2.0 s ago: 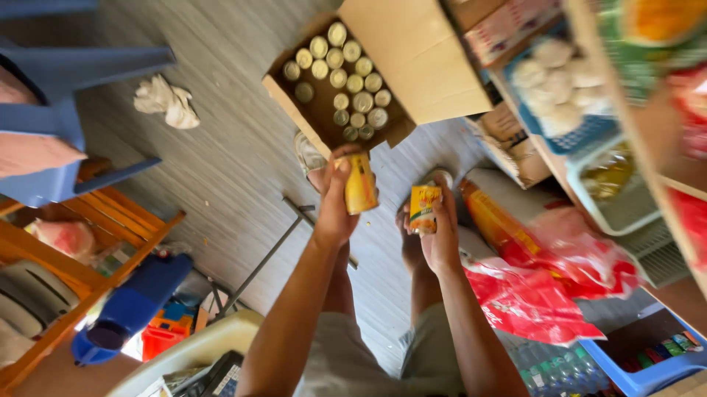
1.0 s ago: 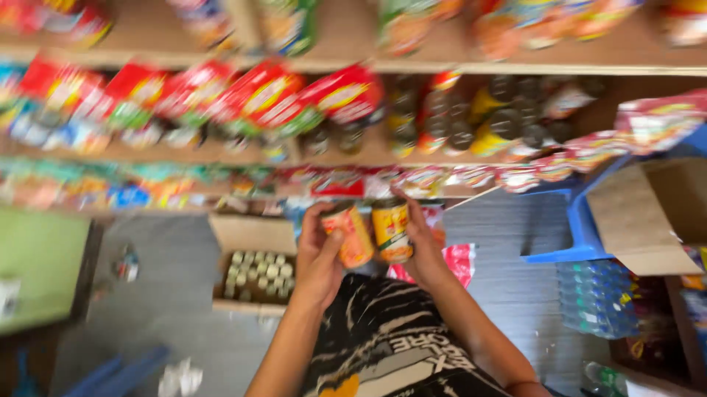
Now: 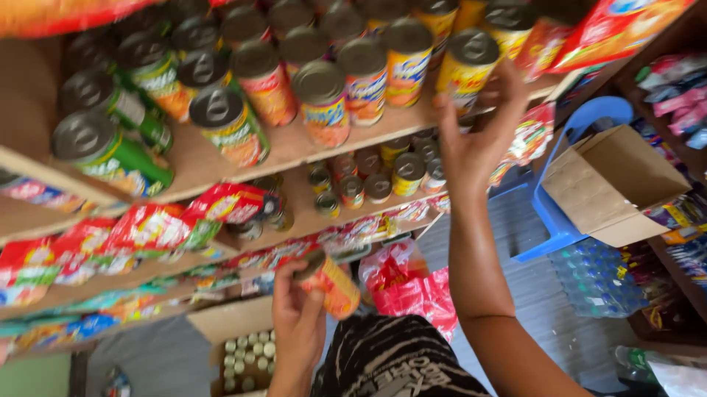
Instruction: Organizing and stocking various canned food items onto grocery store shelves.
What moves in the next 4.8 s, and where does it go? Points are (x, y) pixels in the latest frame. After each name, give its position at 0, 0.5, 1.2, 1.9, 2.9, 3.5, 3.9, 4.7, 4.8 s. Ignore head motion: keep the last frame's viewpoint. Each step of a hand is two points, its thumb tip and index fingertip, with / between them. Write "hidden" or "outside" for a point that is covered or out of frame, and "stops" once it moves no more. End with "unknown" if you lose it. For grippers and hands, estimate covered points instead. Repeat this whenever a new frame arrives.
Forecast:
yellow Wow menudo can: (466, 68) (445, 70) stops
orange Holiday beef loaf can: (329, 285) (332, 279) (317, 263) (314, 184) (297, 143) (286, 132) (282, 120) stops
left hand: (319, 287)/(307, 262) (324, 281)/(310, 256) (311, 274)/(276, 254) (330, 231)/(270, 199) (301, 186)/(291, 140) (268, 152)/(273, 112) (277, 150)/(251, 108) (244, 156)/(205, 111) (246, 159)/(204, 109)
right hand: (441, 93)/(502, 65) (446, 96)/(483, 83) (367, 286)/(361, 229) (330, 201)/(316, 155) (295, 177)/(321, 145) (288, 175)/(316, 141) (294, 169)/(301, 145) (288, 153)/(295, 109) (287, 150)/(295, 107)

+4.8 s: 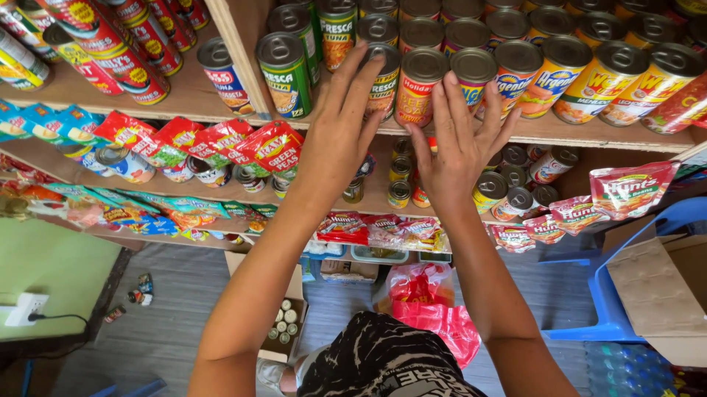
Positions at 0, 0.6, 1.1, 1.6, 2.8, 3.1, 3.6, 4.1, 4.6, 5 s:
short red can with white panel: hidden hidden hidden hidden hidden hidden hidden hidden (268, 277) (257, 302)
short red-orange can: hidden hidden hidden hidden hidden hidden hidden hidden (268, 282) (254, 309)
short yellow can: hidden hidden hidden hidden hidden hidden hidden hidden (268, 288) (246, 317)
left hand: (381, 113)/(377, 57) (332, 259)/(318, 238) (239, 341)/(229, 335) (226, 338)/(216, 333) (289, 274)/(285, 262) (286, 272)/(284, 259) (284, 270)/(279, 267) (282, 275)/(279, 271) (275, 293)/(262, 279) (254, 323)/(247, 308)
right hand: (408, 122)/(438, 84) (338, 257)/(334, 243) (252, 323)/(246, 315) (245, 329)/(243, 325) (280, 299)/(279, 295) (278, 298)/(278, 294) (278, 299)/(277, 294) (278, 298)/(278, 294) (283, 294)/(285, 291) (260, 297)/(258, 300)

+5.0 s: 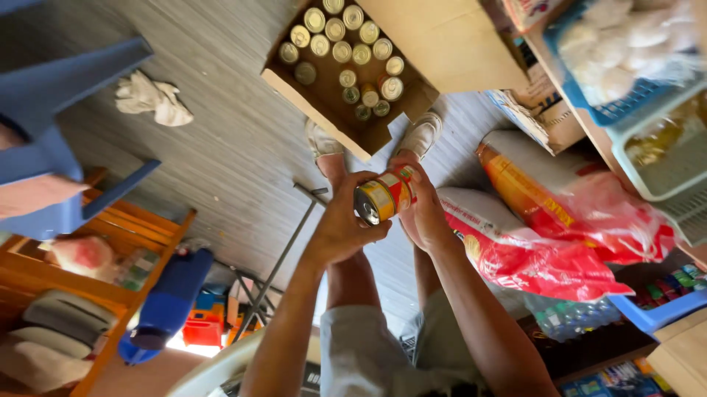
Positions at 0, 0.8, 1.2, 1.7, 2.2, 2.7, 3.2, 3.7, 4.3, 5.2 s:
short red can with white panel: (407, 181) outside outside outside outside outside outside outside outside outside
short red-orange can: (392, 191) outside outside outside outside outside outside outside outside outside
short yellow can: (374, 202) outside outside outside outside outside outside outside outside outside
left hand: (392, 231)/(381, 179) outside outside outside outside outside outside outside outside outside
right hand: (416, 175)/(395, 165) outside outside outside outside outside outside outside outside outside

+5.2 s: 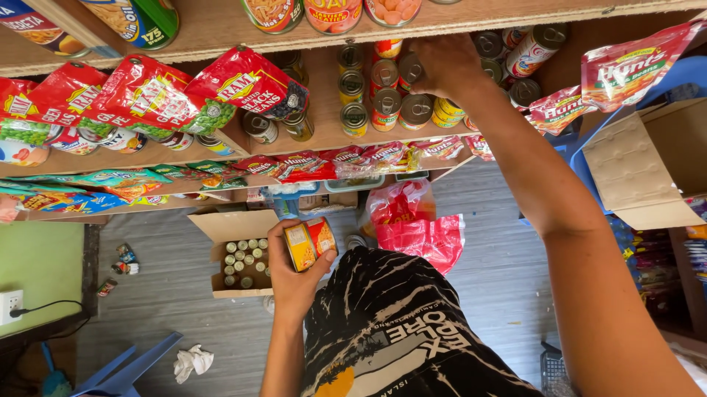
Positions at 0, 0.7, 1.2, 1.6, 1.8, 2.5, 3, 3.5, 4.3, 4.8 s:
short red-orange can: (320, 237) (320, 230) (362, 231) (374, 220) (396, 198) (423, 109) stops
short yellow can: (299, 246) (301, 240) (329, 232) (311, 235) (308, 240) (312, 242) (318, 237) stops
left hand: (332, 250)/(300, 224) (336, 247)/(299, 216) (349, 239)/(330, 208) (327, 235)/(318, 214) (323, 239)/(315, 217) (329, 242)/(317, 220) (337, 241)/(319, 212) stops
right hand: (414, 94)/(414, 49) (407, 109)/(408, 65) (353, 261)/(350, 208) (376, 236)/(377, 199) (390, 217)/(406, 191) (423, 131)/(421, 81) (423, 130)/(419, 88) (421, 131)/(420, 87) (413, 126)/(418, 83) (428, 131)/(413, 95)

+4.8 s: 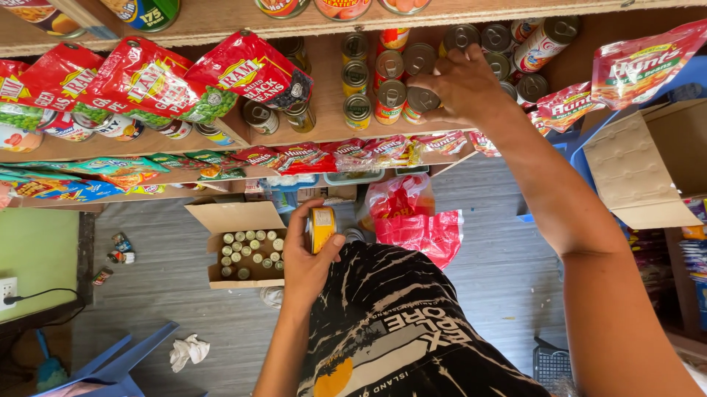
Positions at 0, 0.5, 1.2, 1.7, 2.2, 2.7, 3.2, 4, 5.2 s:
short yellow can: (321, 229) (320, 230) (323, 230) (324, 229) (326, 227) (339, 205) (433, 174) (475, 74) (490, 71)
left hand: (342, 236)/(321, 203) (342, 236)/(321, 203) (344, 236)/(323, 202) (346, 236)/(325, 202) (348, 234)/(327, 200) (363, 213)/(334, 178) (430, 183)/(429, 145) (467, 100)/(489, 45) (493, 103)/(497, 57)
right hand: (428, 122)/(413, 84) (425, 119)/(415, 80) (429, 121)/(411, 83) (436, 124)/(411, 90) (436, 122)/(411, 86) (406, 183)/(391, 134) (421, 202)/(444, 155) (451, 181)/(470, 155) (469, 123)/(518, 82)

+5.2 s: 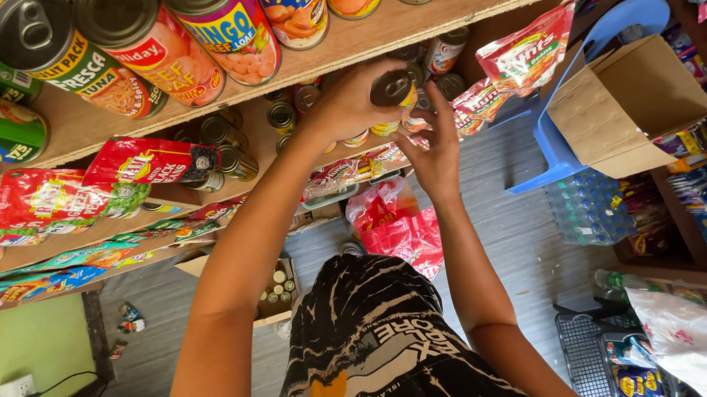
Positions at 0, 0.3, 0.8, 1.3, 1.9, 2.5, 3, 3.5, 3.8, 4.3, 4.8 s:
short yellow can: (394, 89) (393, 98) (392, 94) (397, 90) (394, 94) (342, 114) hidden hidden hidden hidden hidden
left hand: (408, 117)/(403, 71) (391, 123)/(405, 74) (390, 117)/(402, 74) (403, 119)/(401, 69) (392, 119)/(402, 66) (268, 274)/(259, 261) (214, 354)/(203, 339) (233, 303)/(224, 302) (226, 274)/(213, 277) (226, 273)/(204, 263) (223, 271)/(207, 262)
right hand: (396, 137)/(430, 90) (413, 165)/(441, 128) (406, 184)/(425, 148) (406, 187)/(422, 152) (403, 194)/(411, 166) (295, 265)/(288, 255) (218, 311)/(230, 311) (236, 300)/(235, 295) (246, 286)/(246, 282) stops

